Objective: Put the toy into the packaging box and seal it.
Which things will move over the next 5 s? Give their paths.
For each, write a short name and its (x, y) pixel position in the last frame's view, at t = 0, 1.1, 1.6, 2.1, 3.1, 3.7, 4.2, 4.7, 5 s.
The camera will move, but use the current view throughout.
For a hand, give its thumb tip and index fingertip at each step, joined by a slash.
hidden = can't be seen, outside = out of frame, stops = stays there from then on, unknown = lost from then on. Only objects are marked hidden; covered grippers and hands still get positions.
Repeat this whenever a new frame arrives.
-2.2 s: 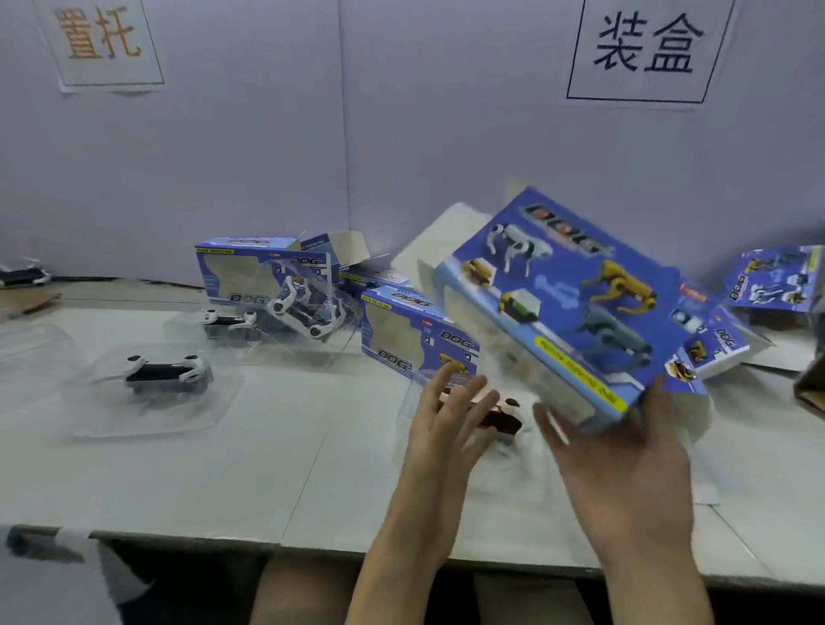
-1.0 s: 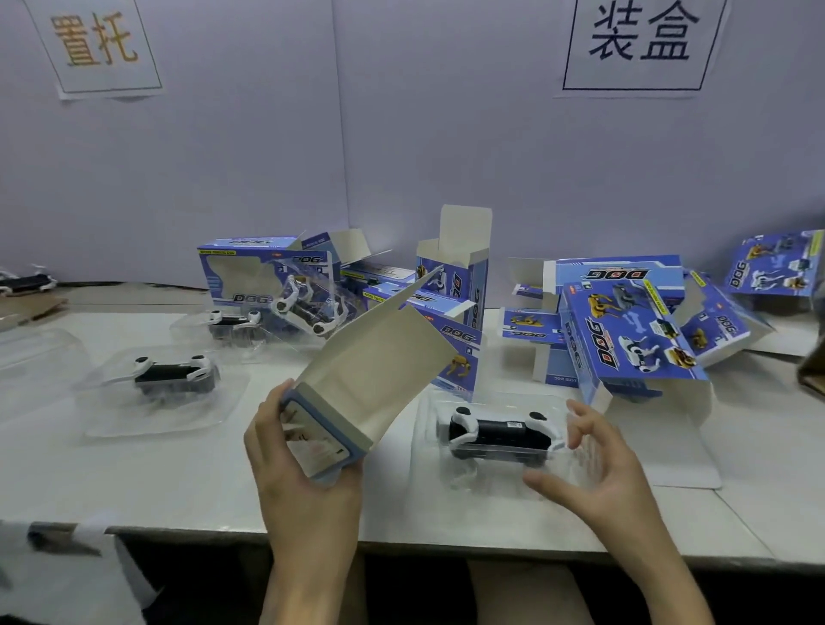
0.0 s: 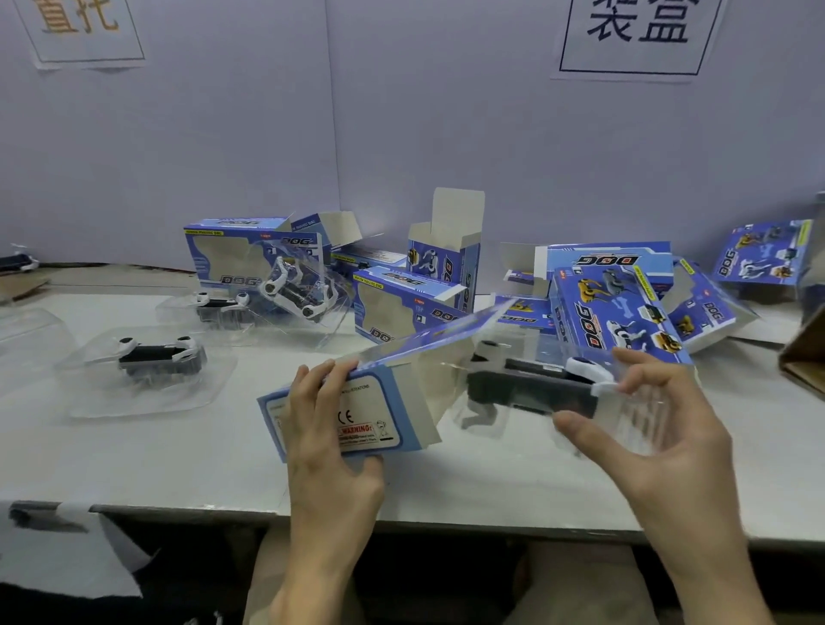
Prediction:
blue DOG toy box: (367, 399) (440, 394) (469, 406) (469, 409) (472, 411) stops
robot dog toy in clear tray: (541, 390) (446, 341) (451, 339) hidden hidden hidden hidden hidden hidden
left hand: (360, 457)/(353, 358) (444, 430)/(382, 365) (450, 452)/(399, 375) (418, 390)/(370, 330) (524, 358)/(501, 320) (534, 371)/(502, 323) (543, 377)/(513, 330) (537, 368)/(515, 334) (538, 371)/(511, 336)
right hand: (566, 423)/(617, 393) (654, 388)/(642, 377) (444, 213)/(467, 264) (433, 325)/(455, 350) (517, 314)/(523, 295) (551, 314)/(503, 317) (528, 251)/(513, 245) (398, 178)/(421, 232) (398, 174)/(438, 248)

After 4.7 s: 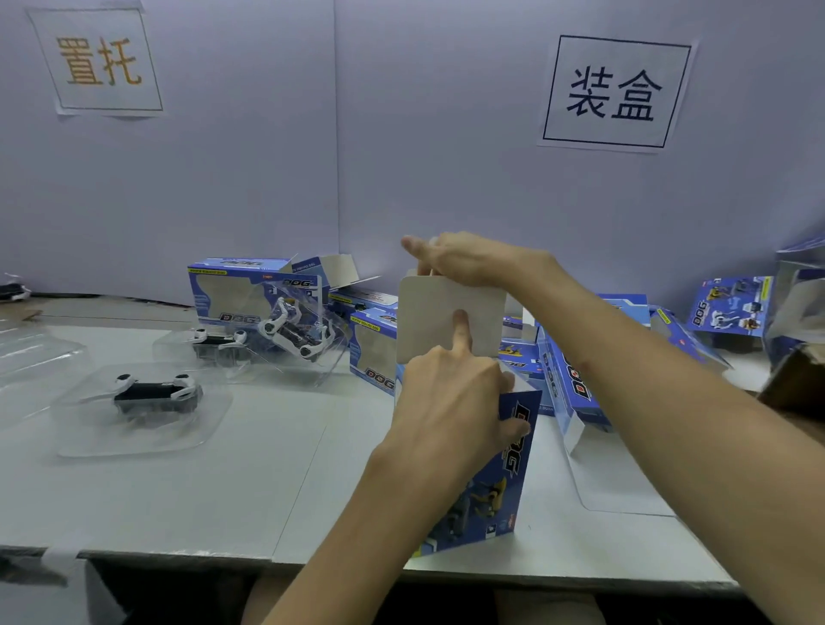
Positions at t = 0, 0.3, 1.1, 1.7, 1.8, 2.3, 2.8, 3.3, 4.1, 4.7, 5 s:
blue DOG toy box: (470, 457) (461, 462) (443, 456) (452, 448) (453, 450) (454, 452) (455, 450) (462, 452) (454, 458) (495, 420) (523, 474)
left hand: (529, 415)/(507, 382) (530, 418)/(504, 384) (472, 389)/(505, 357) (433, 429)/(460, 407) (439, 436)/(457, 426) (443, 441)/(450, 423) (461, 431)/(474, 382) (459, 418)/(470, 388) (415, 389)/(414, 367) (455, 471)/(421, 372) (474, 521)/(502, 456)
right hand: (401, 235)/(420, 283) (404, 235)/(437, 299) (427, 307)/(430, 335) (447, 368)/(408, 348) (450, 370)/(410, 355) (454, 376)/(406, 380) (487, 377)/(485, 367) (493, 411)/(484, 385) (492, 400)/(479, 381) (560, 388)/(537, 364) (593, 431)/(530, 436)

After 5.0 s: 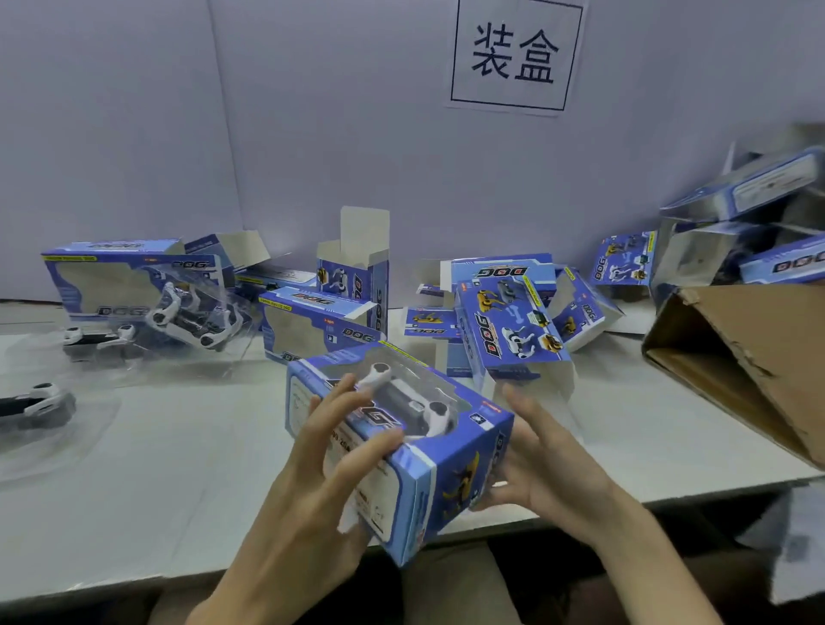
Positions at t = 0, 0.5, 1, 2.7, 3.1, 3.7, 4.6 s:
blue DOG toy box: (400, 445) (646, 283) outside outside (818, 359) outside hidden
robot dog toy in clear tray: (406, 399) (643, 256) (791, 302) (791, 302) outside hidden hidden
blue DOG toy box: (511, 329) (511, 329) (511, 329) hidden hidden (411, 435) (377, 431)
left hand: (387, 494)/(402, 426) (360, 484)/(352, 425) (363, 483)/(361, 436) unknown
right hand: (495, 387)/(439, 400) (687, 314)/(662, 303) (564, 385)/(575, 360) (471, 429)/(464, 416) outside/(778, 374) (758, 390)/(712, 376) (448, 435)/(431, 448)

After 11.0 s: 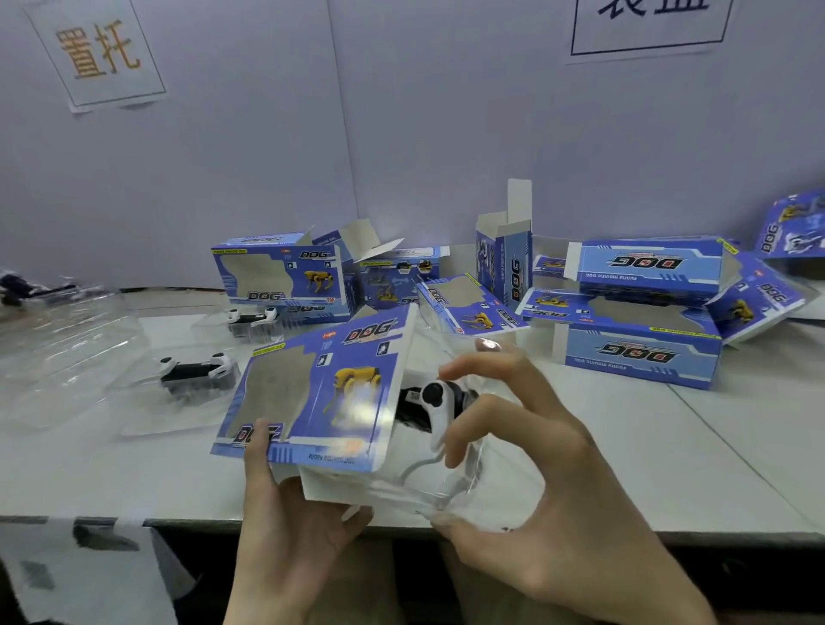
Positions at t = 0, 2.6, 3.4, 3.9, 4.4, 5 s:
blue DOG toy box: (322, 399) (441, 359) (495, 426) (522, 422) (525, 431) (527, 431)
robot dog toy in clear tray: (432, 419) (447, 376) (481, 348) (495, 348) hidden hidden
left hand: (265, 418)/(338, 410) (377, 464)/(400, 520) (487, 450)/(422, 383) (504, 470)/(445, 397) (469, 396)/(409, 330) (522, 352)/(499, 334)
right hand: (437, 511)/(449, 460) (550, 398)/(528, 330) (539, 383)/(544, 355) (485, 238)/(486, 274) (471, 350)/(505, 365) (493, 329)/(498, 351)

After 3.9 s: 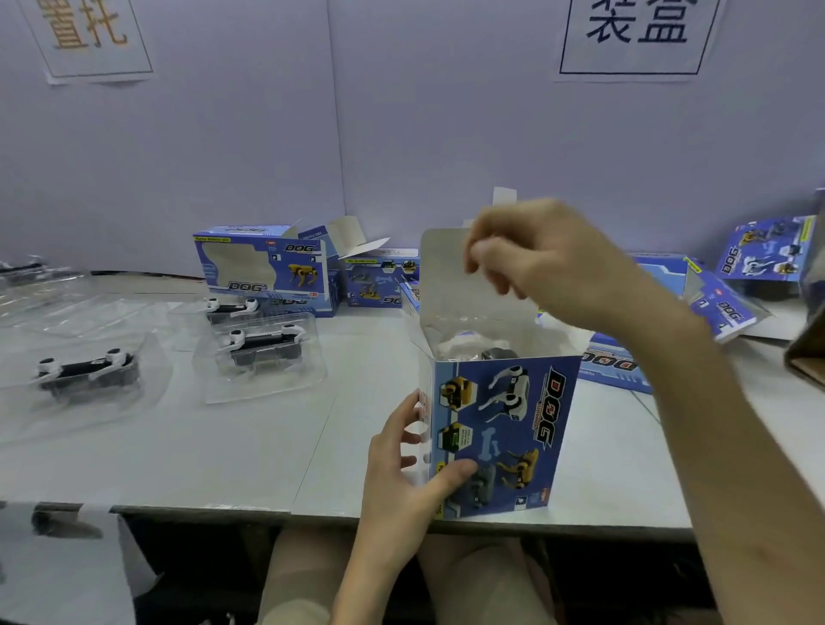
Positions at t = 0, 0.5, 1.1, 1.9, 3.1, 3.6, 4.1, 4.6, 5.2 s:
left hand: (477, 463)/(424, 393) (448, 391)/(394, 325) (500, 351)/(479, 334) (563, 395)/(525, 342) (542, 388)/(540, 321) (546, 398)/(540, 334) (547, 400)/(540, 338) (558, 397)/(547, 337) (550, 397)/(536, 328)
right hand: (471, 242)/(470, 275) (452, 348)/(483, 364) (474, 329)/(477, 350) (550, 325)/(522, 318) (486, 296)/(447, 281) (485, 300)/(449, 282) (494, 219)/(466, 255) (477, 251)/(461, 265) (474, 258)/(449, 259)

